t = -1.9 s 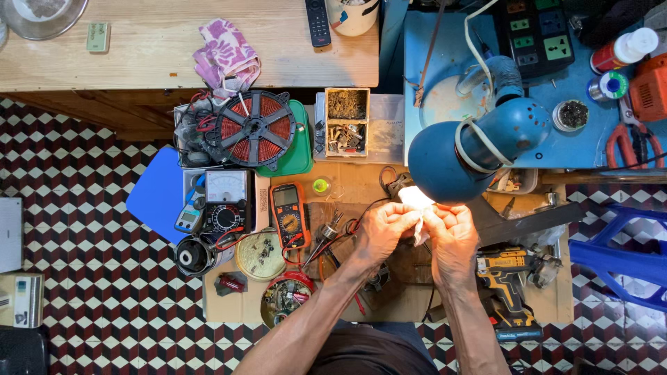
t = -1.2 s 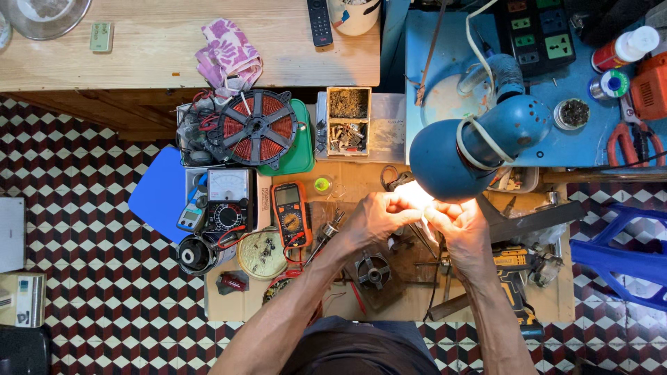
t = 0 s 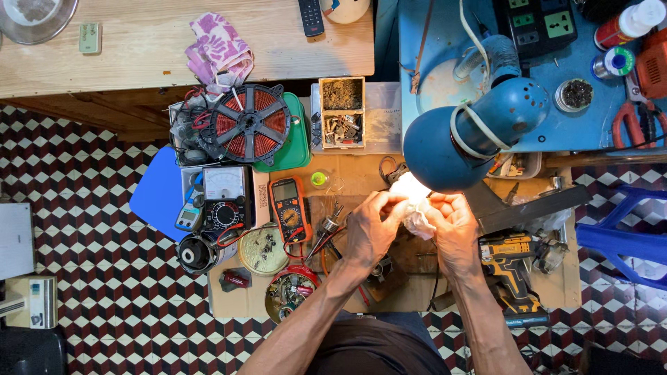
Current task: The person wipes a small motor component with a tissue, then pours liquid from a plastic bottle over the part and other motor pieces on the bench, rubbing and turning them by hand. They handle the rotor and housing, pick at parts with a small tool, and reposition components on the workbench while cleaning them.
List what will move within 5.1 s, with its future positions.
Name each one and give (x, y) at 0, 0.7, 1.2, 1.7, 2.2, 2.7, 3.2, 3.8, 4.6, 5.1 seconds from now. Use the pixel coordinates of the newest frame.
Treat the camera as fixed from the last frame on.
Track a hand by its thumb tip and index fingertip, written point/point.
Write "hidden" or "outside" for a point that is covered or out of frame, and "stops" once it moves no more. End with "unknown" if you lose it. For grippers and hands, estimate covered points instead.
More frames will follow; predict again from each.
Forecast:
crumpled white tissue: (414, 205) (409, 202) (405, 220) (383, 154) stops
metal motor rotor with shaft: (329, 225) (329, 225) (329, 225) (329, 225) (329, 225) (334, 222) (334, 221) (379, 220) (391, 215) (392, 214)
left hand: (406, 207)/(401, 201) (397, 203)/(403, 205) (391, 209)/(393, 210) (291, 245)/(287, 246) (346, 265)/(344, 253) (345, 227)/(330, 210) (345, 225)/(330, 210) (387, 235)/(378, 204) (392, 230)/(393, 199) (391, 229)/(396, 198)
right hand: (428, 205)/(433, 197) (425, 207)/(420, 196) (421, 210)/(417, 205) (394, 201)/(394, 196) (363, 259)/(360, 256) (413, 235)/(409, 236) (426, 240)/(418, 228) (436, 201)/(430, 194) (431, 206)/(426, 200) (427, 210)/(422, 202)

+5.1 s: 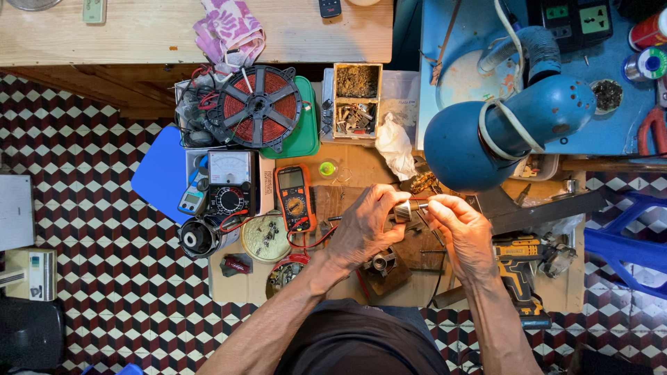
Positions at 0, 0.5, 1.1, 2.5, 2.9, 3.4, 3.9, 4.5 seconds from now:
metal motor rotor with shaft: (402, 210) (406, 213) (366, 213) (383, 211) (388, 209) stops
clear plastic bottle with green cap: (327, 169) (327, 169) (327, 169) (433, 268) (438, 263) (441, 263) (437, 267) (436, 268)
left hand: (399, 225)/(407, 194) (399, 225)/(405, 197) (367, 218)/(363, 208) (391, 221)/(381, 195) (394, 221)/(385, 195) stops
right hand: (437, 207)/(432, 200) (440, 214)/(434, 200) (451, 235)/(444, 236) (423, 266)/(437, 249) (427, 259)/(438, 246) (431, 258)/(437, 247) stops

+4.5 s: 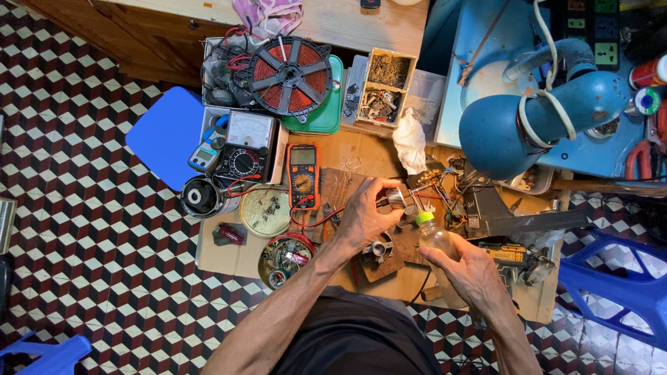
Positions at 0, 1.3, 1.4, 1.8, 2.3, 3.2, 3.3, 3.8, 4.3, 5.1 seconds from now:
metal motor rotor with shaft: (398, 197) (399, 200) (399, 200) (398, 200) (394, 200) (317, 228) (315, 229) (323, 226) (350, 176) (335, 179)
clear plastic bottle with green cap: (440, 253) (450, 264) (449, 264) (449, 264) (446, 264) (438, 281) (427, 293) (407, 296) (421, 295) (436, 278)
left hand: (399, 211)/(396, 185) (400, 214)/(399, 187) (401, 214)/(400, 187) (399, 213)/(399, 188) (395, 214)/(396, 188) (328, 233)/(311, 216) (325, 233)/(308, 217) (333, 232)/(316, 216) (357, 181)/(345, 167) (343, 183)/(324, 172)
right hand: (425, 250)/(430, 245) (451, 241)/(435, 254) (450, 240)/(434, 255) (449, 240)/(434, 253) (446, 243)/(432, 256) (428, 281)/(442, 258) (418, 291)/(428, 273) (400, 297)/(409, 277) (413, 297)/(427, 278) (433, 280)/(441, 263)

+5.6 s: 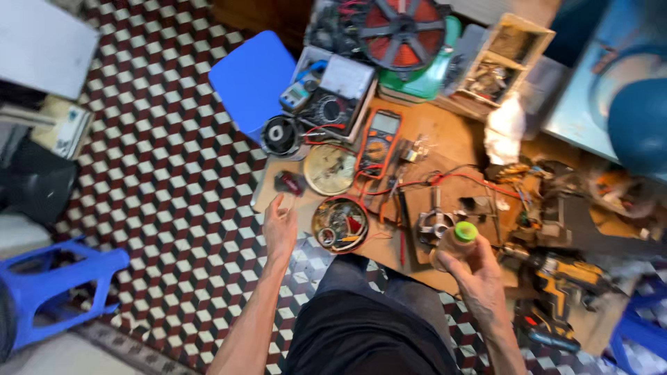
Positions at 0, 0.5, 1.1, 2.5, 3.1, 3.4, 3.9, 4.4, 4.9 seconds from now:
clear plastic bottle with green cap: (454, 247) (455, 256) (524, 283) (502, 282) (517, 269) (518, 278) (523, 255) (527, 232) (522, 224)
left hand: (291, 204)/(284, 192) (466, 273)/(462, 235) (472, 178)/(459, 172) (494, 188)/(505, 153) (519, 187)/(530, 150) (513, 193)/(515, 168) (491, 184)/(484, 180) (486, 199)/(483, 193) (488, 200)/(483, 187)
right hand: (444, 257)/(455, 233) (441, 262)/(468, 237) (508, 296)/(526, 278) (486, 291)/(507, 282) (504, 280)/(518, 269) (507, 292)/(518, 279) (523, 268)/(533, 259) (532, 238)/(539, 235) (524, 223)/(535, 233)

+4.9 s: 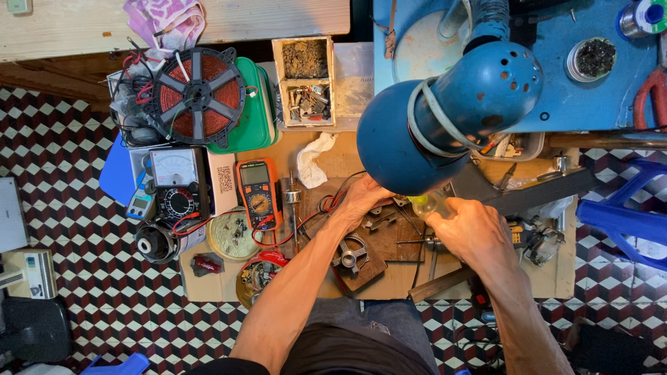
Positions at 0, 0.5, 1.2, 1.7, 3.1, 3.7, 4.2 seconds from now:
right hand: (425, 211)/(449, 207) (424, 209)/(442, 218) (420, 207)/(438, 219) (422, 208)/(441, 216) (418, 203)/(432, 204) stops

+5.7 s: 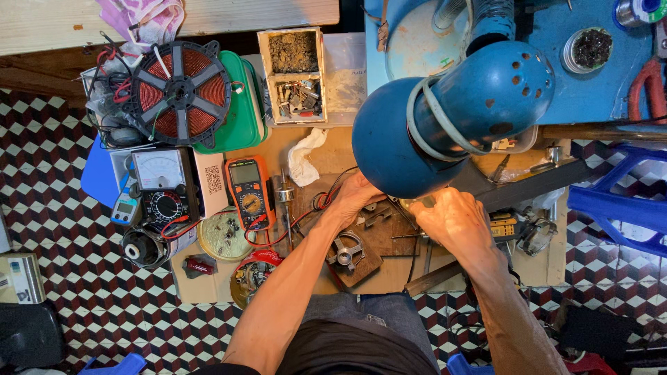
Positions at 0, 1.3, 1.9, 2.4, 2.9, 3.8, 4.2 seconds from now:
right hand: (413, 200)/(426, 199) (412, 196)/(425, 192) stops

